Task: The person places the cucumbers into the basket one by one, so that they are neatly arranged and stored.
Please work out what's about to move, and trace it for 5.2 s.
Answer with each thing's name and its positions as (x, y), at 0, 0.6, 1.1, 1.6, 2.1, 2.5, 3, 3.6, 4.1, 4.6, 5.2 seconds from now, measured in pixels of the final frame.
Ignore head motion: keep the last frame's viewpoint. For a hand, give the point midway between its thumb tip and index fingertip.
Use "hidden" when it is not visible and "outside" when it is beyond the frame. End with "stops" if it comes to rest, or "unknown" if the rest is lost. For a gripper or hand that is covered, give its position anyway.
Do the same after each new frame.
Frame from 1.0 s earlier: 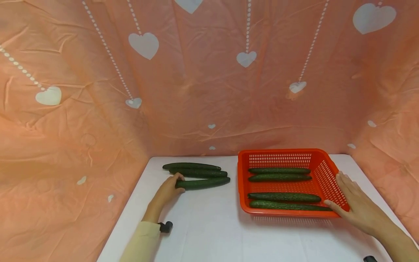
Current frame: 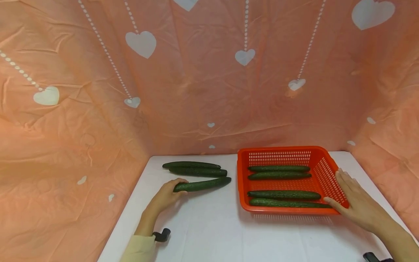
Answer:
dark green cucumber: (203, 185) (201, 179) (212, 177) (238, 178) (260, 177) (279, 179) (289, 180) (292, 187) (283, 184) stops
left hand: (185, 188) (182, 183) (193, 180) (218, 179) (239, 177) (257, 178) (269, 179) (272, 182) (251, 172) (217, 171) (193, 170)

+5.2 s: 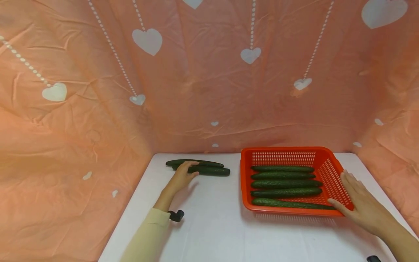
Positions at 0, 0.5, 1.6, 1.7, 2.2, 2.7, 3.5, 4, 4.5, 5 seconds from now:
dark green cucumber: (202, 170) (202, 170) (201, 177) (201, 178) (201, 176) (201, 170) (233, 164) (267, 173) (286, 182) (295, 188)
left hand: (196, 168) (185, 168) (182, 182) (183, 182) (184, 178) (183, 173) (212, 168) (243, 174) (263, 179) (275, 184)

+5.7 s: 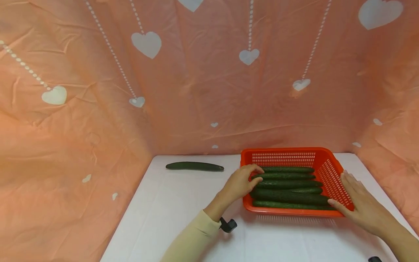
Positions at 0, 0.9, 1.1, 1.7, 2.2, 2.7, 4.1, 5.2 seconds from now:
dark green cucumber: (195, 166) (195, 166) (195, 166) (195, 166) (197, 168) (196, 172) (199, 168) (253, 164)
left hand: (261, 177) (200, 165) (192, 164) (179, 164) (177, 167) (176, 171) (177, 168) (230, 161)

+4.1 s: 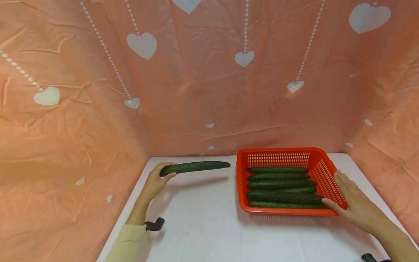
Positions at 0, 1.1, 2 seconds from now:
dark green cucumber: (195, 167) (249, 161) (283, 173)
left hand: (173, 169) (226, 162) (261, 170)

